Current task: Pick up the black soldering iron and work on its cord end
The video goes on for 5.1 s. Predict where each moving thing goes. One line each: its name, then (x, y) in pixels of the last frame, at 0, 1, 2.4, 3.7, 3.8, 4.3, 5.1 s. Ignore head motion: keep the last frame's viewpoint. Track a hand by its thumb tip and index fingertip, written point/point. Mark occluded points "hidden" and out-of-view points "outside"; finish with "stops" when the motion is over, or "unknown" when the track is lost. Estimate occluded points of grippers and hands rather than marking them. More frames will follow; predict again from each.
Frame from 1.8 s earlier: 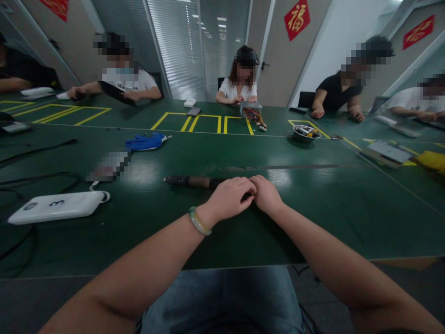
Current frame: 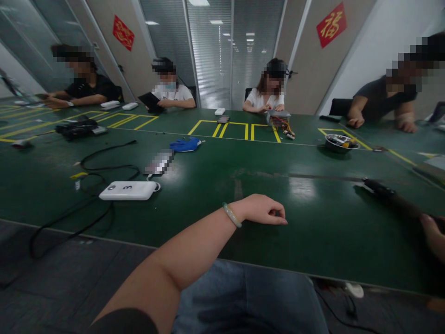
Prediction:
left hand: (288, 226)/(283, 221) (270, 179)/(271, 172) (270, 188)/(269, 177) (273, 191)/(277, 185) stops

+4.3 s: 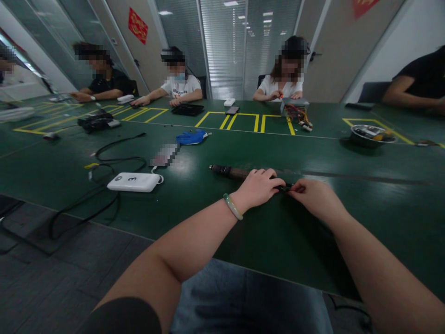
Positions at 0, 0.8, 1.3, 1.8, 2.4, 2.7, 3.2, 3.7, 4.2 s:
left hand: (278, 190)/(283, 184) (280, 189)/(285, 184) (280, 190)/(285, 184) (279, 189)/(285, 183) (280, 190)/(285, 183) (280, 189)/(285, 183) (279, 189)/(287, 184) (279, 189)/(286, 184) (278, 190)/(287, 174)
right hand: (290, 192)/(292, 192) (288, 191)/(290, 191) (289, 191)/(291, 192) (290, 192)/(292, 192) (291, 190)/(293, 191) (290, 190)/(292, 191) (290, 190)/(292, 192) (289, 189)/(291, 190) (289, 188)/(285, 182)

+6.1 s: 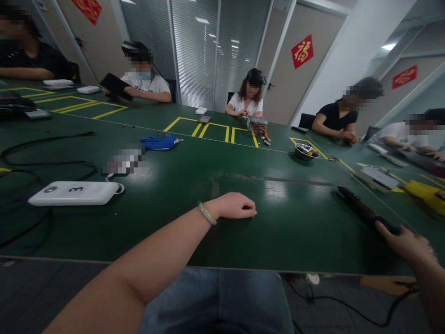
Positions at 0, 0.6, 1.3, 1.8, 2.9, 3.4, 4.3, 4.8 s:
black corded soldering iron: hidden (359, 207) (229, 178) (227, 180) (216, 185) (218, 185) (215, 183) (214, 184)
left hand: (256, 215)/(252, 218) (265, 215)/(243, 216) (249, 182)/(256, 174) (249, 189)/(248, 177) (251, 194)/(249, 186) (251, 194)/(250, 191) stops

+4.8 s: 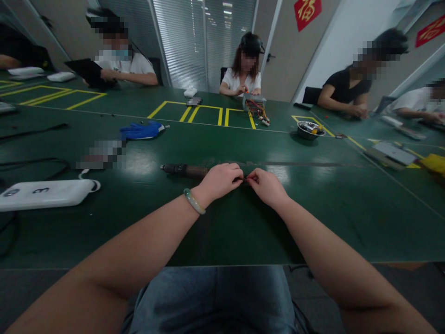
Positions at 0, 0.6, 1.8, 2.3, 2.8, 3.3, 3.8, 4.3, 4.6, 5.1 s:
black corded soldering iron: (202, 173) (203, 173) hidden hidden hidden (365, 189) (365, 189) (362, 187) (353, 183) (240, 163)
left hand: (242, 181)/(242, 180) (248, 188)/(244, 186) (247, 213)/(236, 211) (248, 213)/(237, 211) (248, 213)/(236, 212) (249, 209)/(238, 209) (247, 211)/(236, 209) (246, 212)/(237, 209) (248, 211)/(237, 209) (241, 178)/(248, 163)

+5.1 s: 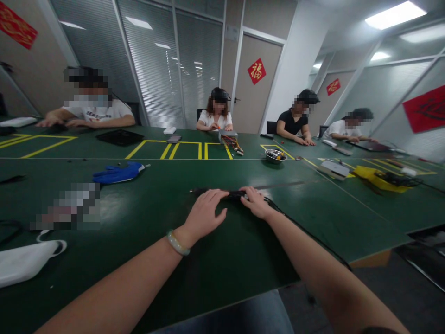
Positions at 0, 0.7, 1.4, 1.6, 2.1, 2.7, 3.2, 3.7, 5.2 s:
black corded soldering iron: (222, 194) (183, 209) (186, 210) (185, 209) (184, 209) (183, 209) (182, 210) (187, 208) hidden
left hand: (225, 209)/(230, 195) (220, 208)/(224, 197) (221, 209)/(226, 204) (220, 209)/(225, 204) (219, 209)/(224, 204) (219, 209)/(224, 204) (219, 209)/(224, 205) (227, 233)/(232, 238) (225, 229)/(232, 235)
right hand: (242, 198)/(240, 192) (241, 214)/(245, 210) (234, 200)/(234, 200) (233, 207)/(233, 207) (230, 207)/(231, 206) (229, 205)/(230, 204) (228, 203)/(223, 198) (231, 200)/(229, 198) unknown

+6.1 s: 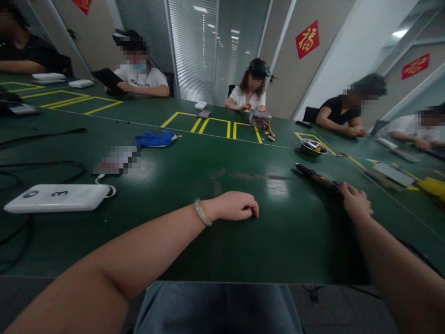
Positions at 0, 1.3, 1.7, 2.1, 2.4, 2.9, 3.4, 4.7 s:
black corded soldering iron: (323, 181) (214, 179) (213, 179) (216, 184) (213, 186) stops
left hand: (252, 212)/(258, 218) (250, 187)/(250, 175) (248, 184)/(249, 175) (256, 192)/(252, 181) (253, 196)/(253, 187) (251, 191)/(253, 184) stops
right hand: (342, 183)/(344, 185) (270, 196)/(273, 198) (269, 176)/(270, 177) (266, 181)/(267, 181) (265, 186)/(266, 186) (262, 191)/(264, 191) (260, 190)/(262, 190) (258, 189)/(254, 178)

